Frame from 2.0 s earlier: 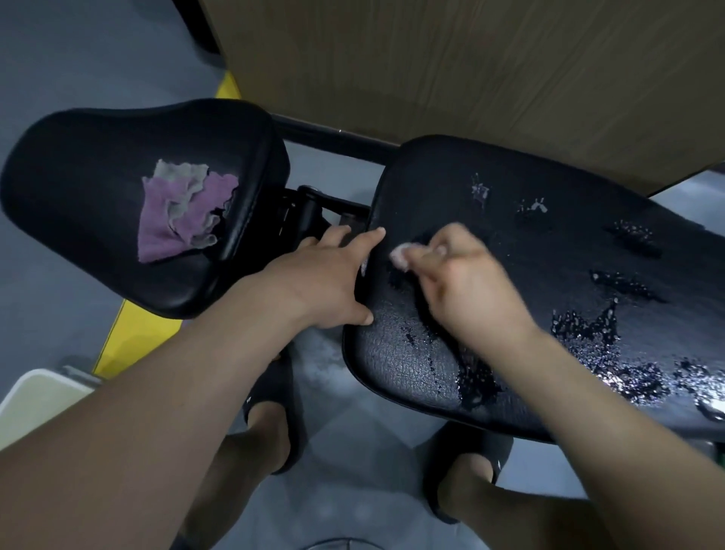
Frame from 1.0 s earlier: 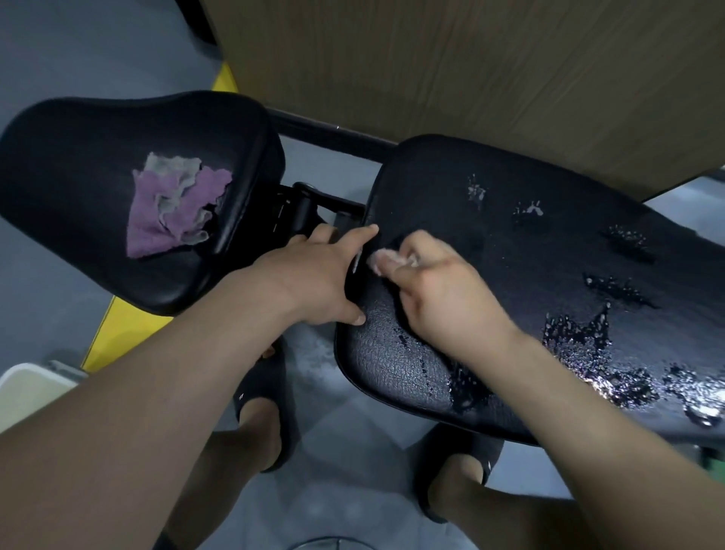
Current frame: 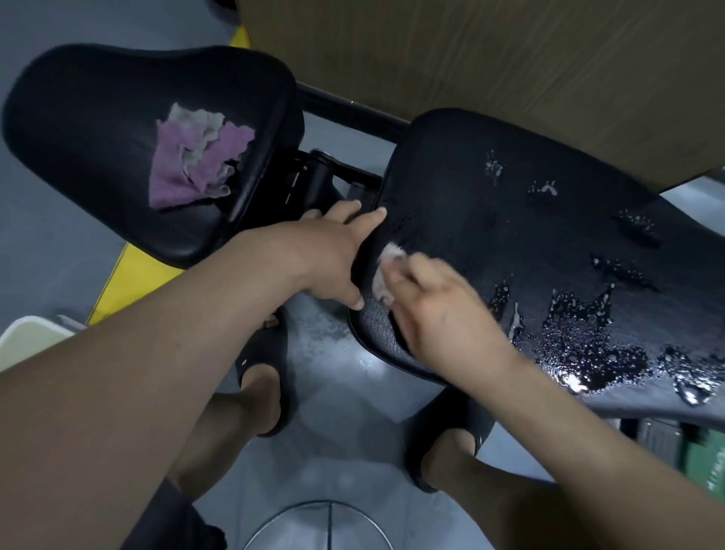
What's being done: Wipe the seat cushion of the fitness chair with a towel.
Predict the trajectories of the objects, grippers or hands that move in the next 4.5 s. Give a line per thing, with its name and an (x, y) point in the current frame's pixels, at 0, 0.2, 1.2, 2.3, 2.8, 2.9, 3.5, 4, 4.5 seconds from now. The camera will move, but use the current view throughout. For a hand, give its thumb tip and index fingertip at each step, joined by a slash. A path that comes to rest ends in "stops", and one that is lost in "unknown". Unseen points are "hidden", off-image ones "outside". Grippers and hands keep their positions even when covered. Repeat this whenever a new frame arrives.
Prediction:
small white wipe: (387, 270) (429, 241) (391, 305) (459, 356) (495, 326) (444, 343) (493, 290) (493, 299) (481, 283)
left hand: (357, 303)/(381, 203) (360, 306)/(385, 199) (352, 270)/(368, 234) (407, 258)/(396, 243) (397, 262)/(392, 244) (397, 266)/(392, 244) (395, 269)/(390, 242) stops
right hand: (392, 293)/(391, 253) (443, 257)/(434, 236) (407, 347)/(394, 301) (465, 395)/(463, 350) (496, 360)/(494, 321) (456, 382)/(450, 336) (501, 323)/(493, 295) (490, 333)/(489, 292) (489, 323)/(480, 284)

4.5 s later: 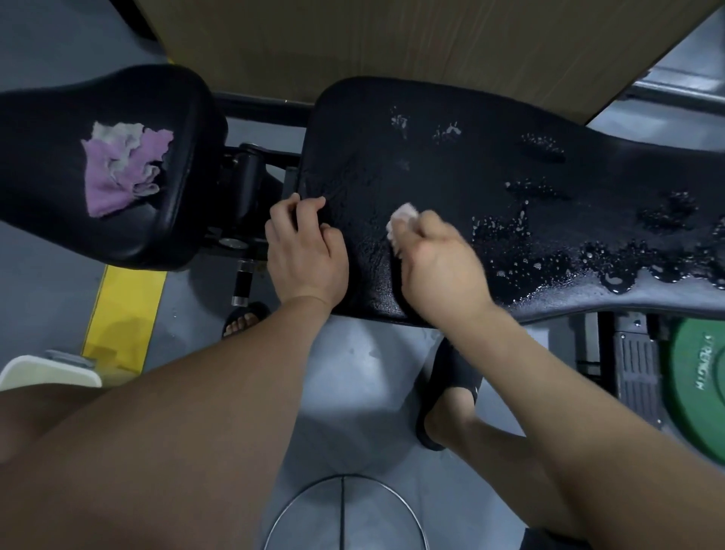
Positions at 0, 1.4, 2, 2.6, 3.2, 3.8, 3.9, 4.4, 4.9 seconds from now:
small white wipe: (401, 222) (375, 139) (342, 167) (322, 126) (306, 169) (334, 84) (310, 103) (345, 76) (373, 76)
left hand: (322, 229)/(317, 207) (313, 186)/(292, 185) (307, 186)/(296, 193) (303, 192)/(298, 192) (303, 192)/(298, 195) (307, 193)/(299, 195) (310, 190)/(299, 194) (335, 185)/(299, 185) (346, 182)/(287, 160)
right hand: (416, 256)/(403, 224) (395, 143)/(384, 138) (360, 177)/(337, 161) (332, 127)/(318, 120) (322, 174)/(295, 172) (359, 98)/(343, 89) (341, 118)/(326, 109) (366, 84)/(354, 88) (385, 94)/(377, 94)

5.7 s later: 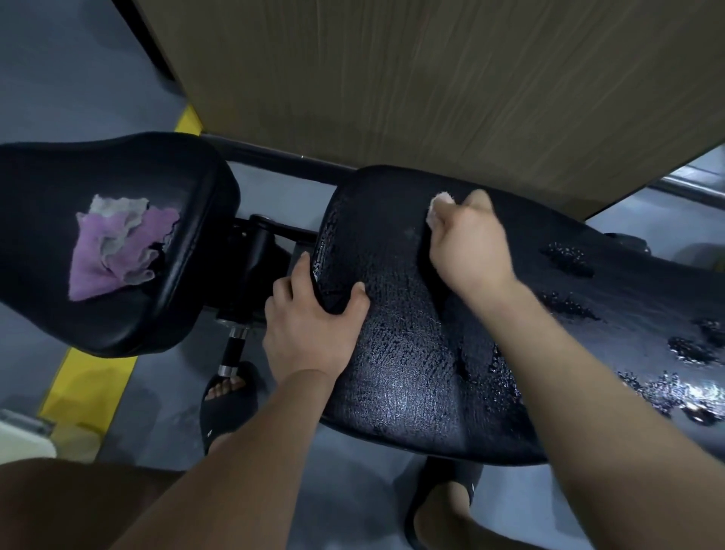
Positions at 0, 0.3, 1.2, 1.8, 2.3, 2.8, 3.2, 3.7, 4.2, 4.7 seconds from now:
small white wipe: (438, 208) (409, 206) (372, 213) (394, 174) (335, 185) (403, 175) (471, 176) (473, 187) (476, 203) (422, 242)
left hand: (358, 282)/(302, 251) (358, 282)/(302, 252) (356, 284)/(304, 255) (356, 283)/(304, 253) (357, 284)/(305, 254) (356, 284)/(303, 254) (355, 283)/(303, 254) (355, 283)/(308, 257) (354, 282)/(309, 259) (354, 282)/(311, 265)
right hand: (441, 212)/(441, 221) (416, 219)/(413, 216) (383, 226)/(379, 222) (402, 191)/(396, 188) (354, 203)/(348, 202) (410, 201)/(408, 190) (480, 186)/(475, 201) (478, 199)/(470, 205) (466, 204)/(480, 211) (417, 253)/(431, 243)

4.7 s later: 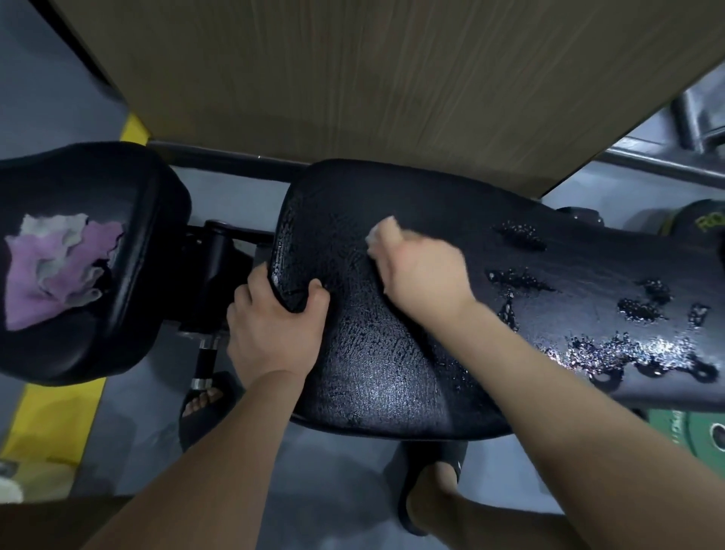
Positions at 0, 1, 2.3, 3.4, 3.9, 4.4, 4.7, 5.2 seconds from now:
small white wipe: (379, 232) (447, 239) (380, 251) (336, 173) (379, 170) (365, 218) (374, 186) (424, 272)
right hand: (376, 244)/(389, 232) (446, 252)/(462, 248) (380, 269)/(387, 255) (341, 195)/(341, 192) (381, 189)/(379, 175) (365, 239)/(367, 232) (377, 198)/(375, 189) (421, 274)/(429, 270)

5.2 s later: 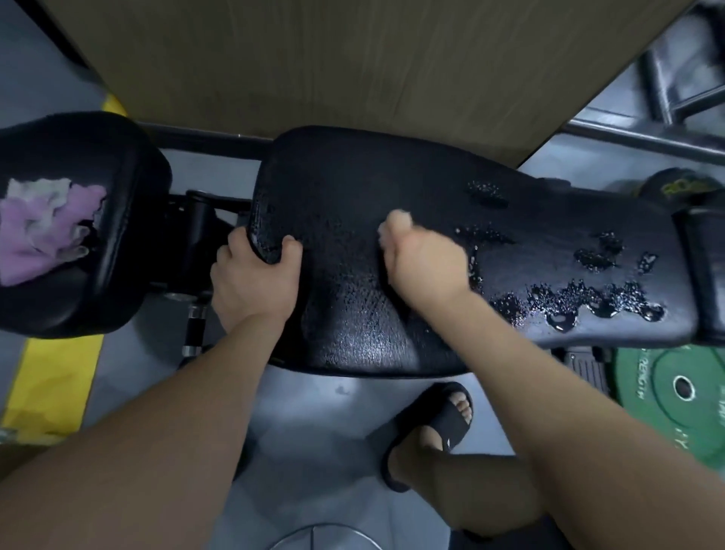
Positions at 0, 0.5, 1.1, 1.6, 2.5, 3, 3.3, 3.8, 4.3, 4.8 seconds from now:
small white wipe: (393, 226) (373, 258) (391, 289) (395, 308) (331, 347) (375, 335) (392, 339) (434, 357) (488, 343) (471, 336)
left hand: (286, 235)/(253, 235) (285, 234)/(253, 235) (284, 235)/(251, 236) (284, 234)/(251, 234) (283, 235)/(247, 233) (282, 234)/(247, 233) (284, 234)/(245, 227) (384, 297)/(380, 254) (383, 301)/(376, 260) (380, 302)/(372, 258)
right hand: (389, 227)/(397, 224) (379, 287)/(379, 269) (391, 304)/(395, 293) (392, 339)/(400, 313) (339, 388)/(333, 365) (380, 364)/(380, 342) (384, 363)/(394, 353) (438, 391)/(436, 374) (492, 365)/(489, 351) (465, 352)/(464, 339)

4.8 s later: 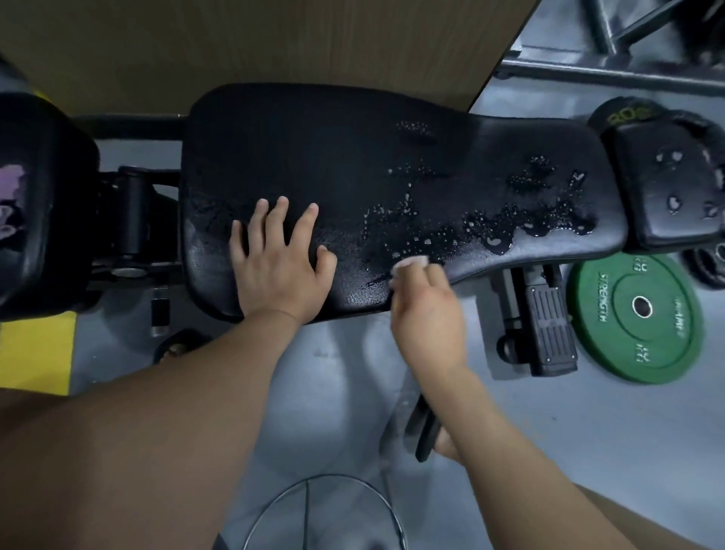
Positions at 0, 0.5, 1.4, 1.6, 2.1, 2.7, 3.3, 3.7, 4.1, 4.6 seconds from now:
small white wipe: (409, 265) (381, 268) (402, 233) (364, 249) (375, 227) (395, 197) (359, 205) (360, 187) (359, 177) (375, 145)
right hand: (404, 280)/(405, 270) (380, 287)/(379, 277) (412, 247)/(401, 239) (376, 268)/(362, 255) (390, 245)/(374, 233) (402, 212)/(390, 208) (372, 222)/(357, 217) (374, 198)/(359, 198) (374, 190)/(359, 188) (390, 156)/(374, 152)

